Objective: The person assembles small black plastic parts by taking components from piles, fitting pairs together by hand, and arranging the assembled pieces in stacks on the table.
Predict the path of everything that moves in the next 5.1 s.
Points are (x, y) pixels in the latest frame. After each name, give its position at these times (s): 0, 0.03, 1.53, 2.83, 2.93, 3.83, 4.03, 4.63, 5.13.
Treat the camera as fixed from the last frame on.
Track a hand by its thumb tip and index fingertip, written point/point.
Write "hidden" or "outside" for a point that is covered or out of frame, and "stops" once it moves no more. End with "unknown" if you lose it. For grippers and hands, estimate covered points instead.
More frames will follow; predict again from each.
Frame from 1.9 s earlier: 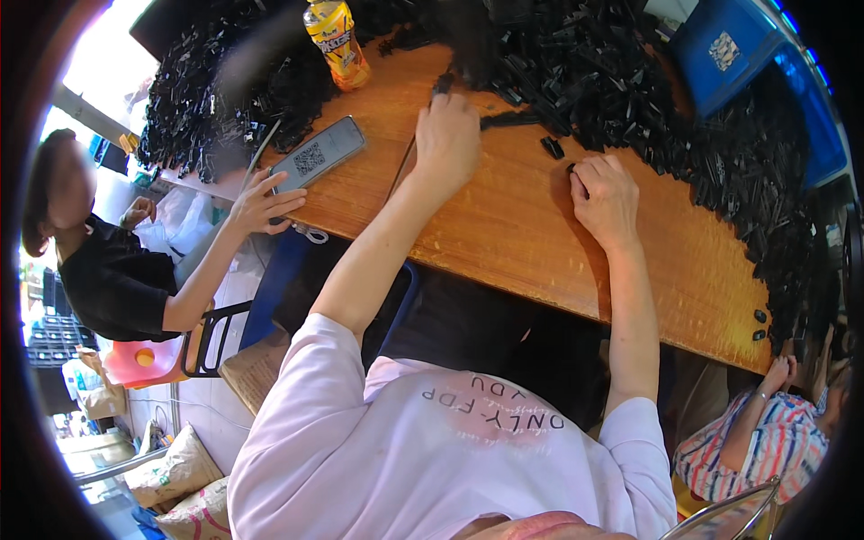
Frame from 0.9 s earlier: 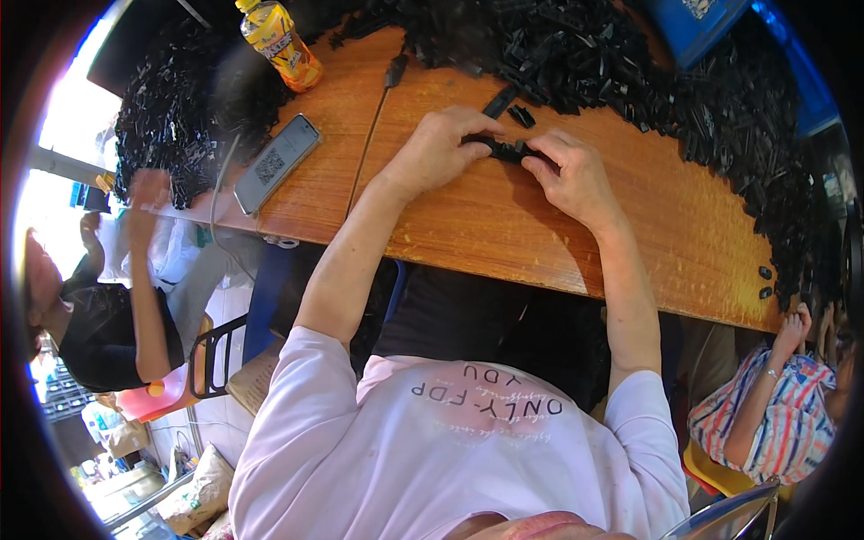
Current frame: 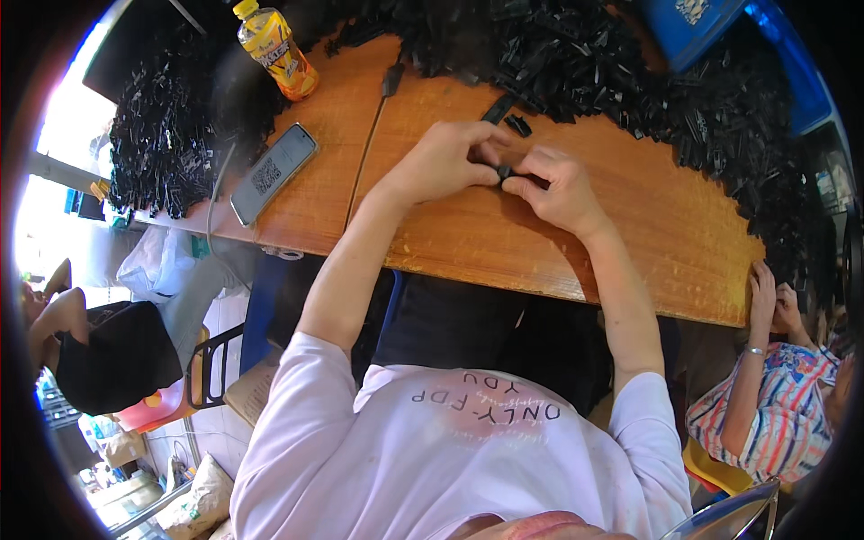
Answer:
long black plastic clip body: (491, 171) (492, 179) (486, 211) stops
short black plastic clip lever: (510, 174) (511, 184) (511, 209) stops
long black plastic clip body: (499, 109) (499, 109) (499, 147) (488, 178) stops
short black plastic clip lever: (517, 126) (517, 126) (521, 156) (512, 182) stops
long black plastic clip body: hidden hidden hidden (393, 73) (398, 70) (475, 120) (487, 125) (497, 139) (492, 157)
short black plastic clip lever: hidden hidden hidden hidden (549, 118) (525, 155) (543, 148) (521, 140) (516, 161)
left hand: (492, 173)/(505, 140) (490, 176)/(502, 142) (466, 143)/(475, 127) (400, 88)/(393, 65) (401, 88)/(395, 68) (463, 122)/(464, 102) (473, 128)/(476, 110) (484, 139)/(493, 125) (487, 107)/(493, 81)
right hand: (518, 177)/(526, 170) (517, 180)/(524, 170) (509, 165)/(516, 160) (562, 125)/(565, 111) (559, 132)/(558, 117) (536, 140)/(541, 130) (531, 148)/(541, 137) (525, 148)/(528, 139) (521, 135)/(525, 125)

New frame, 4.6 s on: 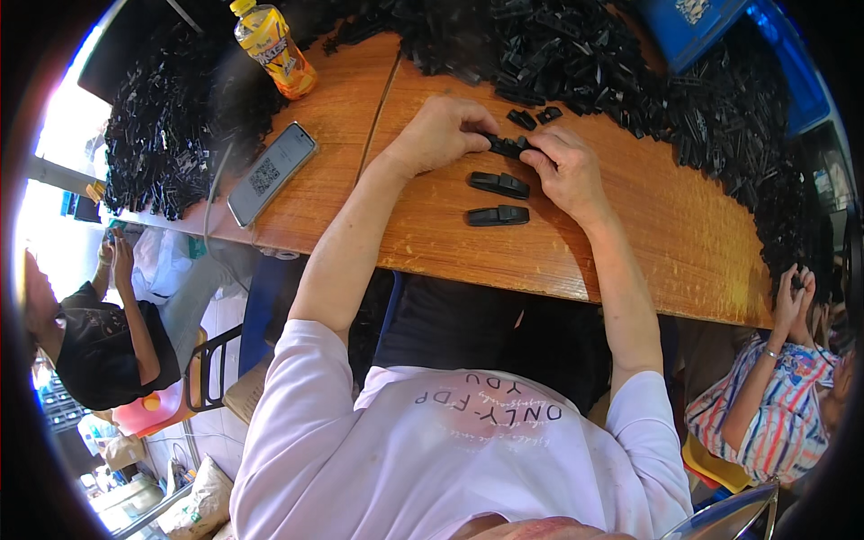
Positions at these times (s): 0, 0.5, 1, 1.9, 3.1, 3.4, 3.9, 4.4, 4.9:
long black plastic clip body: (499, 144) (497, 173) stops
short black plastic clip lever: (522, 146) (521, 177) stops
long black plastic clip body: hidden hidden (485, 118) (503, 134) (499, 160) stops
short black plastic clip lever: (521, 120) (525, 121) (532, 140) (520, 136) (523, 163) stops
long black plastic clip body: hidden hidden hidden hidden (474, 119) (474, 119) (474, 119) (491, 111) (510, 129)
short black plastic clip lever: (548, 115) (548, 115) (548, 115) (548, 115) (550, 136) (553, 134) (564, 141) (557, 135) (546, 135)
left hand: (485, 144)/(494, 129) (488, 111)/(493, 85) (478, 117)/(492, 99) (500, 138)/(508, 114) (451, 92)/(445, 78) (307, 183)/(279, 153) (279, 197)/(241, 173) (491, 117)/(501, 92) (498, 130)/(515, 116)
right hand: (526, 153)/(529, 143) (522, 140)/(526, 130) (541, 136)/(539, 132) (520, 147)/(523, 138) (546, 128)/(547, 127) (556, 128)/(557, 125) (554, 136)/(560, 126) (546, 135)/(552, 126) (535, 142)/(542, 129)

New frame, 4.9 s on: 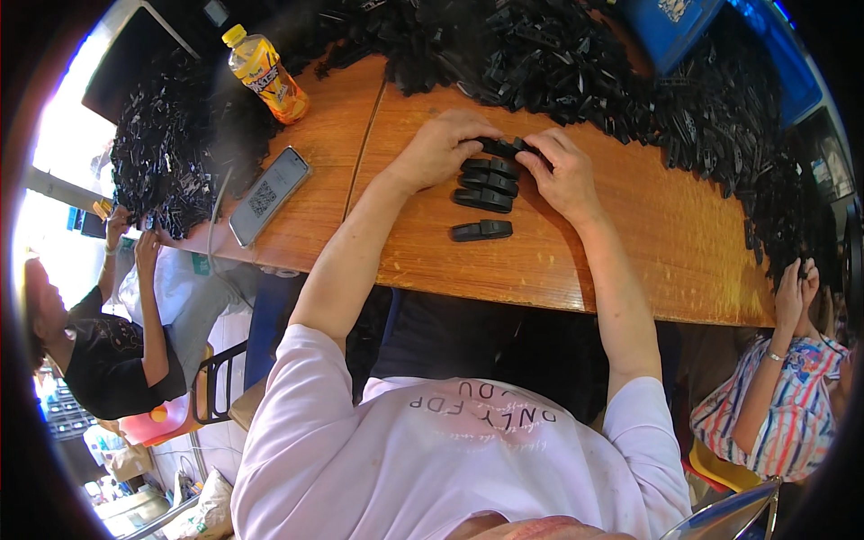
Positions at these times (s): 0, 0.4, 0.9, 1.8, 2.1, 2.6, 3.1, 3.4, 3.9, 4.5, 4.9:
long black plastic clip body: (493, 144) (489, 147) (488, 157) (481, 166) stops
short black plastic clip lever: (528, 148) (512, 149) (506, 158) (503, 170) stops
long black plastic clip body: hidden hidden hidden (490, 122) (469, 115) (466, 115) (488, 134) (488, 135) (487, 152) (485, 159) (485, 159)
short black plastic clip lever: hidden hidden hidden (510, 141) (507, 143) (501, 149) (521, 139) (516, 141) (509, 154) (507, 162) (507, 162)
long black plastic clip body: hidden hidden hidden hidden hidden hidden hidden hidden hidden (450, 100) (472, 124)
left hand: (484, 145)/(500, 131) (484, 149)/(500, 124) (489, 160)/(503, 136) (476, 130)/(485, 112) (472, 125)/(473, 103) (468, 119)/(465, 97) (490, 139)/(494, 116) (489, 140)/(498, 120) (495, 143)/(506, 111) (449, 112)/(453, 91) (472, 126)/(477, 105)
right hand: (520, 155)/(527, 142) (521, 158)/(523, 146) (515, 160)/(515, 151) (541, 141)/(531, 119) (538, 166)/(522, 151) (530, 149)/(514, 130) (529, 144)/(532, 128) (530, 147)/(530, 135) (518, 161)/(518, 150) (545, 139)/(548, 131) (540, 141)/(544, 134)

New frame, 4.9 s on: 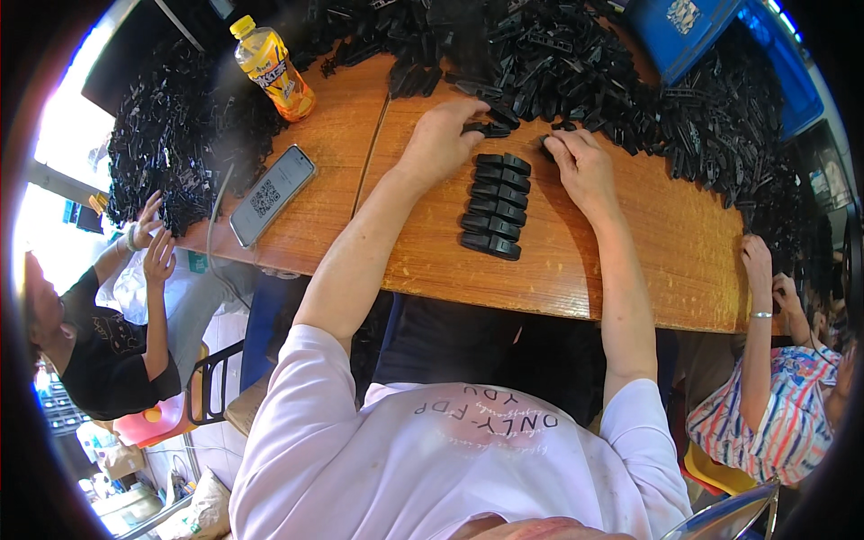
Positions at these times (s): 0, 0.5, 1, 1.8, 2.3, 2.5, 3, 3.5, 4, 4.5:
long black plastic clip body: (487, 130) (506, 142) (522, 147) (510, 168) stops
short black plastic clip lever: (549, 144) (536, 148) (541, 151) (535, 165) stops
long black plastic clip body: hidden hidden hidden (502, 128) (496, 139) (483, 130) (507, 136) (509, 152) (511, 160) (511, 160)
short black plastic clip lever: hidden hidden hidden (553, 142) (566, 147) (552, 143) (534, 140) (523, 156) (530, 164) (530, 164)
left hand: (480, 130)/(485, 109) (496, 143)/(506, 124) (499, 144)/(509, 126) (487, 127)/(492, 120) (489, 143)/(479, 136) (489, 131)/(483, 123) (499, 139)/(503, 123) (500, 143)/(510, 125) (486, 97)/(488, 76) (478, 128)/(480, 113)
right hand: (548, 147)/(552, 140) (537, 154)/(542, 150) (527, 152)/(536, 151) (548, 142)/(550, 133) (556, 143)/(560, 137) (549, 148)/(552, 136) (540, 145)/(542, 133) (526, 159)/(525, 152) (572, 137)/(582, 127) (589, 128)/(602, 118)

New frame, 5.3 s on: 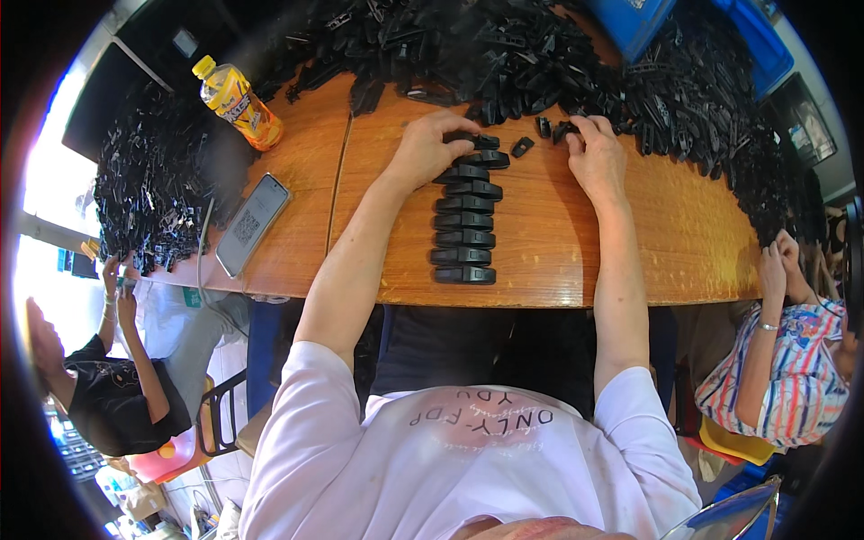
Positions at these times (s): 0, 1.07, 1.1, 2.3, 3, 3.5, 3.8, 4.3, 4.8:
long black plastic clip body: (456, 274) (456, 274) (456, 274) (456, 274) (325, 339) hidden hidden hidden hidden
long black plastic clip body: (452, 255) (452, 255) (452, 255) (452, 255) (323, 317) hidden hidden hidden hidden
short black plastic clip lever: (475, 255) (475, 255) (475, 255) (475, 255) (350, 301) hidden hidden hidden hidden
long black plastic clip body: (456, 238) (456, 238) (456, 238) (456, 238) (331, 287) hidden hidden hidden hidden
short black plastic clip lever: (479, 239) (479, 239) (479, 239) (479, 239) (356, 278) hidden hidden hidden hidden
long black plastic clip body: (455, 221) (455, 221) (455, 221) (455, 221) (334, 267) hidden hidden hidden hidden
short black plastic clip lever: (478, 221) (478, 221) (478, 221) (478, 221) (356, 258) hidden hidden hidden hidden
long black plastic clip body: (456, 205) (456, 205) (456, 205) (456, 205) (335, 253) hidden hidden hidden hidden
long black plastic clip body: (474, 140) (478, 146) (479, 145) (479, 146) (370, 177) hidden hidden hidden hidden
short black plastic clip lever: (522, 147) (512, 144) (512, 141) (499, 150) (391, 170) hidden hidden hidden hidden
short black plastic clip lever: hidden hidden hidden hidden hidden hidden hidden (537, 130) (478, 181)
left hand: (471, 149)/(475, 131) (469, 148)/(475, 125) (470, 148)/(476, 124) (493, 156)/(477, 127) (428, 192)/(419, 169) (317, 232)/(307, 209) (378, 88)/(360, 74) (434, 137)/(440, 116) (434, 183)/(441, 167)
right hand: (570, 136)/(572, 127) (524, 144)/(527, 136) (518, 147)/(522, 138) (521, 108)/(509, 116) (532, 114)/(521, 118) (525, 130)/(522, 117) (555, 122)/(553, 112) (541, 143)/(544, 137) (484, 175)/(477, 166)

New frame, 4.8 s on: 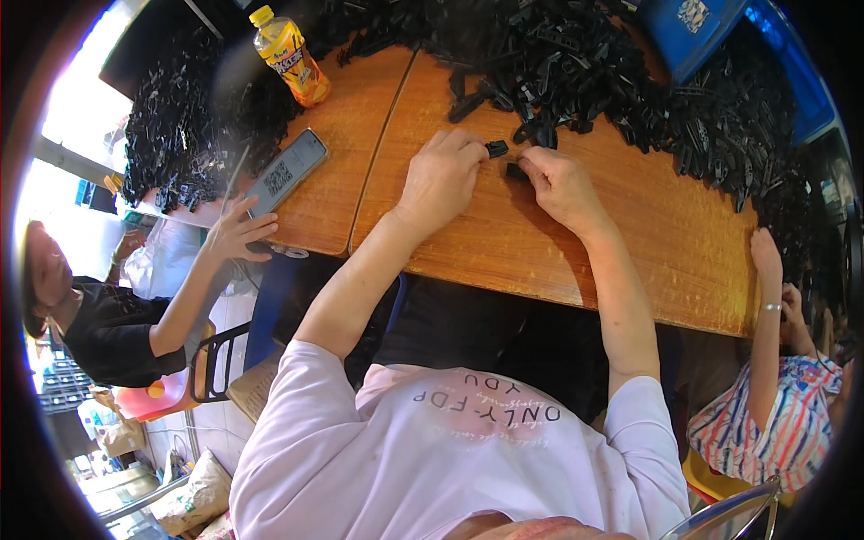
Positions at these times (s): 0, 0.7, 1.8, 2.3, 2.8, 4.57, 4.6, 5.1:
long black plastic clip body: (491, 150) (491, 166) (495, 192) stops
short black plastic clip lever: (517, 170) (521, 172) (514, 206) stops
long black plastic clip body: hidden hidden (488, 125) (505, 145) (504, 152) (470, 206) stops
short black plastic clip lever: hidden hidden (526, 163) (540, 150) (527, 159) (484, 190) stops
long black plastic clip body: hidden hidden hidden hidden hidden (509, 152) (509, 153) (504, 173)
short black plastic clip lever: hidden hidden hidden hidden hidden (538, 161) (539, 161) (524, 185)
left hand: (475, 164)/(484, 150) (486, 168)/(491, 147) (486, 137)/(485, 126) (488, 141)/(499, 126) (495, 153)/(507, 135) (505, 155)/(514, 135) (504, 155)/(514, 135) (509, 135)/(516, 113)
right hand: (524, 166)/(519, 156) (527, 179)/(530, 171) (528, 153)/(531, 148) (531, 161)/(535, 148) (530, 166)/(533, 160) (540, 167)/(543, 159) (539, 167)/(543, 160) (536, 132)/(541, 114)

